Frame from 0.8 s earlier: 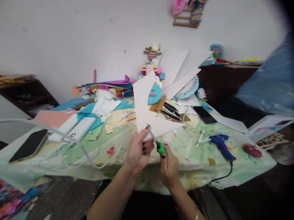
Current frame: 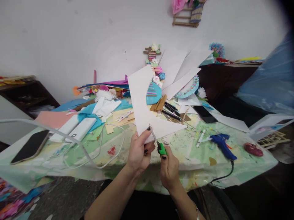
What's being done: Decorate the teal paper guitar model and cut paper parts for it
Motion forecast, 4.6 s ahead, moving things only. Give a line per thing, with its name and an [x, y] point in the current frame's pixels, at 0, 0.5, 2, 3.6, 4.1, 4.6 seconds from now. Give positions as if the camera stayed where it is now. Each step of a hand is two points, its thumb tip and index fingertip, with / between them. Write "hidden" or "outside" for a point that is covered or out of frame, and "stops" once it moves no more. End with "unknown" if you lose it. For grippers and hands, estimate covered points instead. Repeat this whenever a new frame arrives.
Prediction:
large white foam board with curved cutout: [141, 109] [141, 109] [144, 95] [179, 86] [195, 100] [185, 103]
green utility knife: [161, 149] [161, 147] [186, 124] [211, 106] [225, 108] [203, 101]
left hand: [153, 128]/[146, 137] [154, 131]/[148, 139] [153, 114]/[148, 116] [152, 112]/[150, 117] stops
right hand: [162, 155]/[158, 152] [162, 153]/[157, 150] [174, 127]/[176, 122] [196, 106]/[199, 107] [212, 110]/[214, 109] [192, 106]/[195, 103]

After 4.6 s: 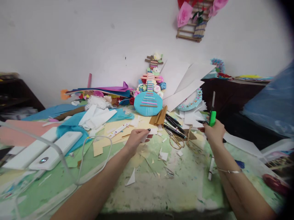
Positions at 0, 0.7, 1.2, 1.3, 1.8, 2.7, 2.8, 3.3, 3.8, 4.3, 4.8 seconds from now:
green utility knife: [212, 119] [171, 132] [164, 139] [162, 139] [166, 142] [166, 141] [167, 141] [167, 140] [168, 140] [166, 142] [168, 139]
small white foam strip: [152, 130] [156, 136] [153, 137] [152, 135] [152, 134] [153, 135] [152, 134] [151, 133] [151, 133] [154, 137] [152, 134]
left hand: [151, 130]/[151, 134] [156, 136]/[157, 139] [156, 137]/[154, 140] [154, 135]/[153, 137] [152, 140]/[153, 138] [153, 141]/[154, 139] [153, 141]/[154, 139] [153, 140]/[152, 138] [154, 136]/[152, 137] [158, 139]/[155, 140] [154, 135]/[153, 137]
right hand: [200, 124]/[202, 119] [159, 138]/[160, 134] [161, 142]/[157, 135] [161, 143]/[158, 138] [162, 144]/[168, 147] [161, 144]/[170, 147] [162, 144]/[170, 146] [162, 142]/[171, 146] [163, 142]/[171, 147] [161, 145]/[169, 148] [163, 141]/[171, 146]

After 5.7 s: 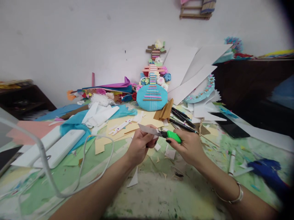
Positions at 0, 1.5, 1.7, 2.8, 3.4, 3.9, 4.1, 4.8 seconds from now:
green utility knife: [173, 136] [174, 133] [178, 134] [176, 134] [177, 123] [181, 123] [183, 124] [180, 126]
small white foam strip: [156, 134] [145, 125] [145, 130] hidden hidden hidden hidden hidden
left hand: [158, 131]/[156, 134] [151, 125]/[150, 127] [142, 118]/[142, 119] [146, 130]/[150, 125] [149, 123]/[145, 129] [154, 126]/[152, 125] [151, 125]/[151, 124] [139, 124]/[142, 120]
right hand: [166, 138]/[176, 143] [177, 126]/[176, 130] [190, 119]/[187, 119] [179, 126]/[175, 122] [176, 128]/[177, 125] [177, 128]/[178, 124] [177, 126]/[180, 125] [181, 130]/[182, 125]

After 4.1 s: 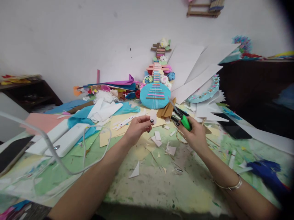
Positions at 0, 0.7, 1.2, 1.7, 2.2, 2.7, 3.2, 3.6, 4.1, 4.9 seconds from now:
green utility knife: [185, 122] [182, 124] [185, 126] [185, 124] [189, 123] [191, 124] [192, 128] [193, 134] stops
light blue tissue paper strip: [132, 109] [132, 109] [132, 109] [132, 109] [132, 109] [132, 109] [132, 108] [139, 103] [151, 124] [157, 122]
left hand: [154, 121]/[154, 121] [142, 120]/[145, 117] [145, 123]/[146, 122] [151, 126]/[151, 129] [147, 122]/[148, 125] [136, 113]/[136, 114] [127, 106]/[128, 107] [142, 101]/[141, 100] [167, 143]/[168, 138] [137, 114]/[139, 112]
right hand: [179, 124]/[181, 124] [183, 128]/[184, 124] [188, 129]/[188, 124] [188, 127]/[187, 123] [192, 126]/[192, 122] [194, 127]/[193, 124] [191, 127]/[193, 125] [183, 122]/[182, 117] [167, 139]/[162, 133] [180, 130]/[175, 127]

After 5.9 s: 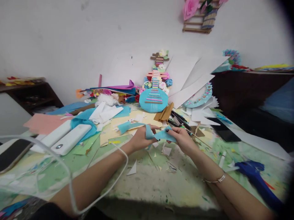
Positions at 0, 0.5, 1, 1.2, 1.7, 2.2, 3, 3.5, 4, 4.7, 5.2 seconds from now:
light blue tissue paper strip: [148, 130] [146, 128] [141, 123] [140, 121] [135, 127] [134, 127] [130, 127] [128, 127] [106, 127] stops
light blue tissue paper rectangle: hidden hidden hidden hidden [162, 150] [165, 155] [172, 162] [171, 150] [159, 147] [135, 120] [134, 117]
left hand: [159, 139]/[160, 130] [152, 126]/[147, 129] [151, 127]/[149, 126] [148, 122]/[146, 124] [156, 132]/[154, 135] [160, 144]/[156, 142] [160, 148]/[158, 151] [132, 122]/[124, 124] [155, 132]/[154, 122] [138, 114]/[134, 118] [136, 112]/[135, 119]
right hand: [166, 131]/[166, 133] [170, 126]/[170, 130] [171, 127]/[169, 129] [169, 131]/[167, 131] [161, 135]/[157, 132] [160, 142]/[160, 140] [158, 145]/[161, 151] [165, 133]/[163, 135] [163, 133]/[161, 132] [149, 147]/[145, 141] [159, 136]/[157, 139]

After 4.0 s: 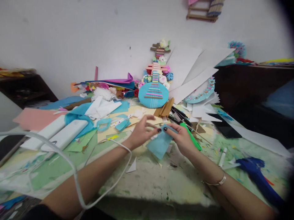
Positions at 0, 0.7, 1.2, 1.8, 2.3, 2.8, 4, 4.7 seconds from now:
small white foam strip: [140, 129] [140, 129] [140, 129] [143, 127] [152, 121] [146, 131] [154, 129] [153, 134]
light blue tissue paper rectangle: [160, 144] [134, 115] [133, 113] [135, 121] [138, 124] [144, 126] [147, 122] [147, 126]
angular white foam scrap: hidden [172, 150] hidden hidden [167, 146] stops
left hand: [156, 129]/[155, 118] [138, 109]/[133, 113] [136, 107]/[134, 114] [136, 109]/[134, 119] [137, 114]/[134, 122] [143, 117]/[141, 125] [156, 129]/[153, 121] [152, 132]/[151, 123]
right hand: [164, 129]/[162, 128] [150, 144]/[144, 137] [160, 133]/[157, 136] [144, 130]/[143, 127] [153, 124]/[151, 119] [150, 135]/[147, 129] [156, 131]/[158, 125] [156, 133]/[156, 128]

